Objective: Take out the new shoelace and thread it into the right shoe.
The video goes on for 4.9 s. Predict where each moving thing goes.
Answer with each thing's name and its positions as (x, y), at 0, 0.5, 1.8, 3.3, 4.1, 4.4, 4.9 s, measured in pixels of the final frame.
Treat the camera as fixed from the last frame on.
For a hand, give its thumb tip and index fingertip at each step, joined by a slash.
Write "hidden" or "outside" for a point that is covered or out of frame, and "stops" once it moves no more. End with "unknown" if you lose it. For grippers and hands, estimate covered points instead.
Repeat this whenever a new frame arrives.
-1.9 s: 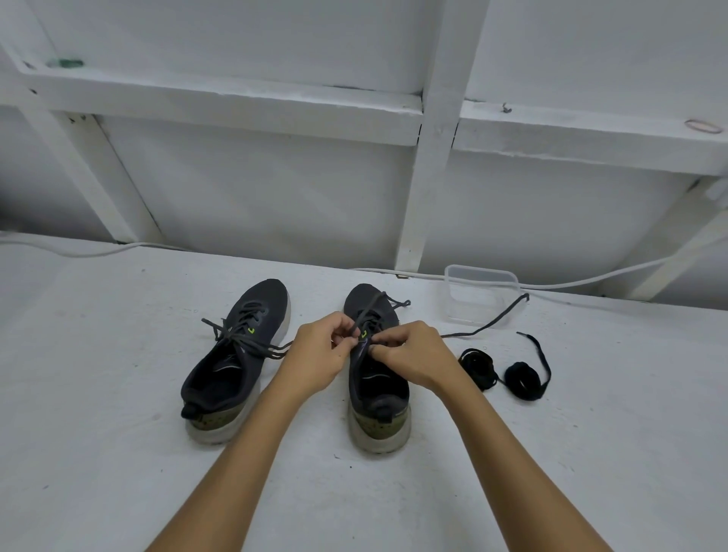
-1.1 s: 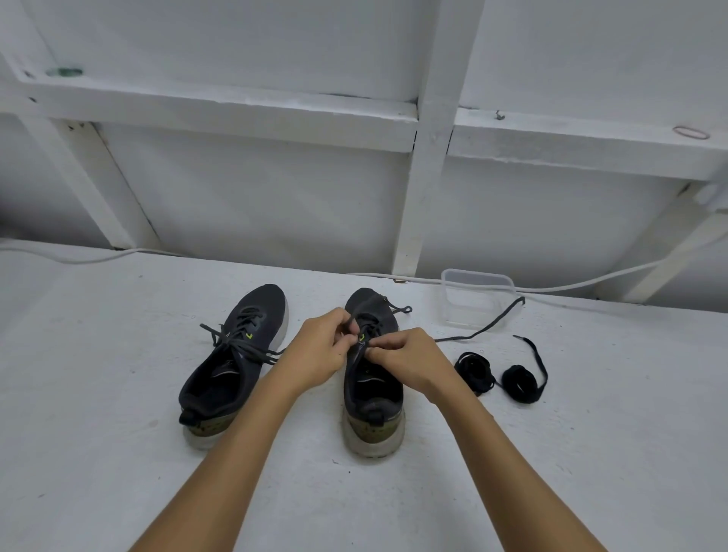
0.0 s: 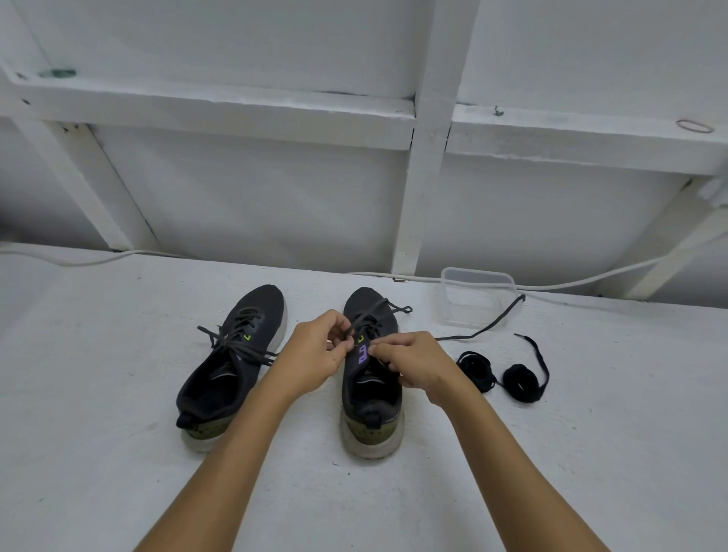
left hand: (349, 341)/(349, 335) (354, 342)/(356, 335) (359, 340)/(353, 327) (387, 372)/(362, 356) (377, 368)/(361, 352) (378, 368)/(362, 356) (380, 375)/(363, 363)
right hand: (372, 346)/(366, 345) (377, 345)/(367, 342) (366, 343)/(362, 343) (376, 323)/(380, 336) (401, 280)/(399, 286) (374, 348)/(384, 339) (387, 291)/(383, 303)

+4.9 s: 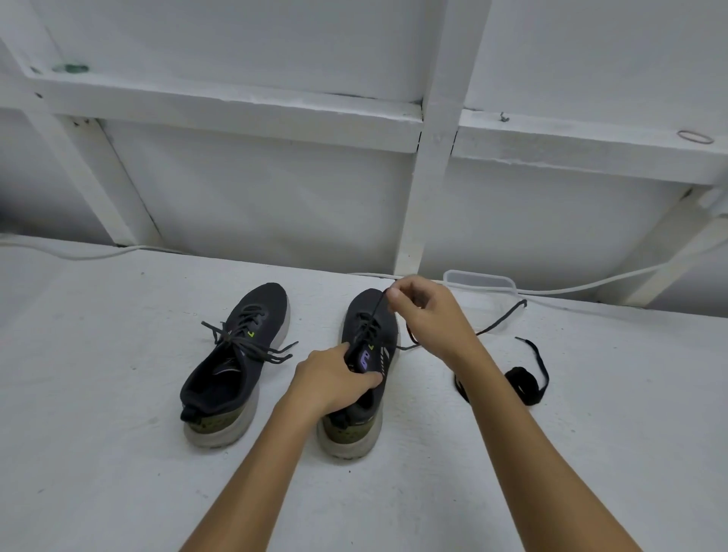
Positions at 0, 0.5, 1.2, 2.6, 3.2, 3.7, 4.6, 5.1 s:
left hand: (382, 374)/(365, 362) (369, 348)/(357, 315) (347, 327)/(340, 334) (348, 286)/(345, 259) (342, 287)/(343, 290) (372, 338)/(362, 352) (378, 362)/(375, 355) (367, 350)/(374, 354)
right hand: (391, 291)/(387, 302) (383, 294)/(368, 266) (388, 338)/(393, 339) (408, 295)/(409, 317) (407, 334)/(401, 346) (403, 346)/(399, 344) (399, 349)/(394, 345) (390, 346)/(386, 343)

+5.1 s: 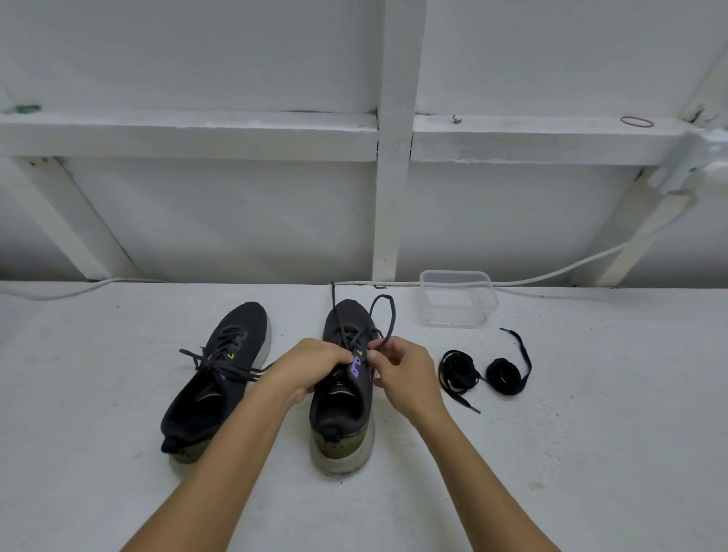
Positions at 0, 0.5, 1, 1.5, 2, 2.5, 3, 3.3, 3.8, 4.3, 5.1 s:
dark gray right sneaker: (344, 384) (364, 378) (361, 378) (359, 380) (358, 375) (352, 373) (353, 373) (355, 373) (353, 374) (355, 371) (362, 371)
dark gray shoelace: (357, 333) (362, 328) (358, 333) (354, 333) (352, 324) (347, 333) (336, 339) (337, 332) (340, 337) (343, 316) (367, 331)
left hand: (348, 359)/(355, 363) (360, 350)/(365, 356) (354, 349)/(361, 354) (332, 320)/(339, 333) (344, 303)/(350, 314) (347, 350)/(349, 347) (323, 318)/(319, 340) (334, 302)/(331, 310) (351, 353)/(345, 364) (340, 282)/(345, 303) (363, 311)/(349, 312)
right hand: (370, 353)/(366, 350) (377, 343)/(371, 342) (365, 357)/(369, 370) (341, 365)/(350, 365) (351, 370)/(361, 358) (347, 375)/(363, 356) (349, 371)/(367, 354) (352, 371)/(369, 355) (352, 370)/(368, 356) (342, 343)/(347, 326) (424, 268)/(413, 267)

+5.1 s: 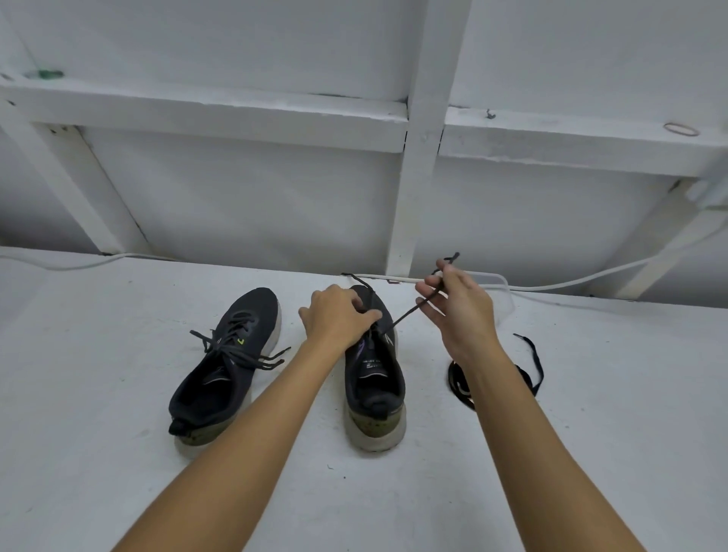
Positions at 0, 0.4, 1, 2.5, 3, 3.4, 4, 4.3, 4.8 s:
dark gray shoelace: (380, 327) (370, 321) (374, 316) (368, 319) (364, 325) (357, 324) (358, 329) stops
left hand: (377, 306)/(363, 306) (367, 258)/(371, 267) (358, 285)/(349, 306) (337, 304)/(349, 314) (327, 325)/(338, 323) (341, 339)/(340, 329) (351, 345)/(351, 337) (354, 345)/(358, 342) (351, 357)/(355, 347)
right hand: (445, 267)/(432, 265) (410, 287)/(400, 289) (404, 269)/(391, 279) (383, 289)/(376, 291) (369, 315)/(389, 324) (363, 331)/(380, 343) (365, 346)/(362, 353) (370, 349)/(361, 349) (368, 340)/(366, 347)

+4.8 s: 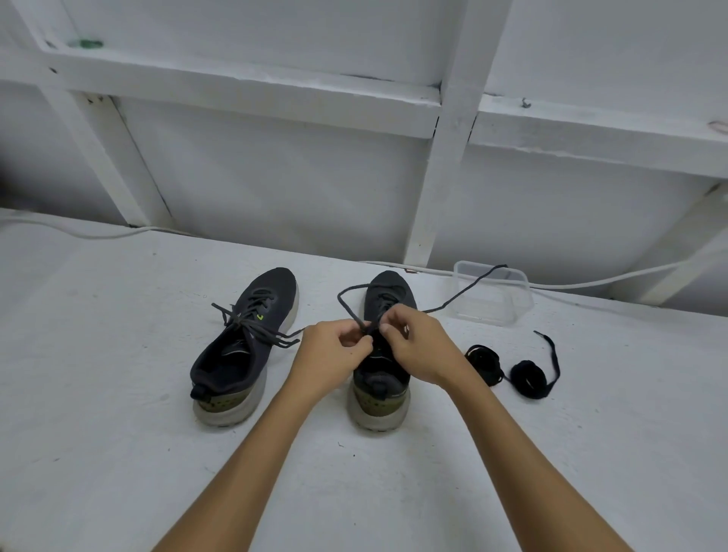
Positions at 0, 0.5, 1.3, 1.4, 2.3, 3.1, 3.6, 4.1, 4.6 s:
dark gray shoelace: (381, 310) (394, 318) (391, 312) (394, 318) (399, 308) (394, 312) (393, 303) stops
left hand: (367, 339)/(372, 330) (382, 334)/(384, 332) (400, 347)/(392, 337) (400, 347)/(393, 333) (386, 314)/(380, 283) (382, 322)/(375, 316) (394, 303)/(394, 304) (399, 290)/(405, 290) (391, 295)/(397, 284)
right hand: (385, 324)/(383, 331) (437, 281)/(431, 294) (393, 314)/(408, 315) (401, 343)/(419, 348) (400, 259)/(409, 229) (417, 317)/(414, 317) (400, 295)/(405, 311) (406, 284)/(413, 305) (402, 289)/(409, 306)

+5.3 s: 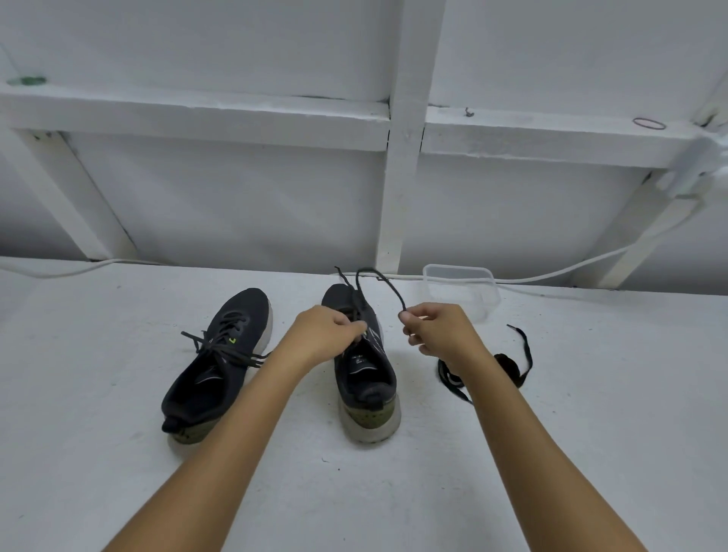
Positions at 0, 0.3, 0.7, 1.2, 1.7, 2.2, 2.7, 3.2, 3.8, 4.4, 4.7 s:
dark gray shoelace: (362, 305) (363, 314) (361, 316) (361, 317) (359, 320) (350, 320) (350, 326) (346, 331) (345, 330) (346, 314) (352, 316)
left hand: (362, 317)/(357, 337) (372, 343)/(367, 351) (367, 344)/(362, 348) (363, 352)/(366, 354) (364, 342)/(366, 349) (330, 298)/(334, 311) (345, 329)/(346, 340) (339, 345)/(330, 349) (347, 348)/(338, 350) (348, 291)/(347, 305) (347, 274)/(349, 272)
right hand: (403, 314)/(402, 318) (392, 329)/(392, 322) (378, 334)/(376, 328) (374, 338)/(370, 333) (372, 353)/(369, 338) (358, 348)/(360, 351) (348, 361)/(358, 352) (350, 360)/(359, 352) (351, 360)/(358, 352) (354, 335)/(363, 316) (366, 298)/(358, 309)

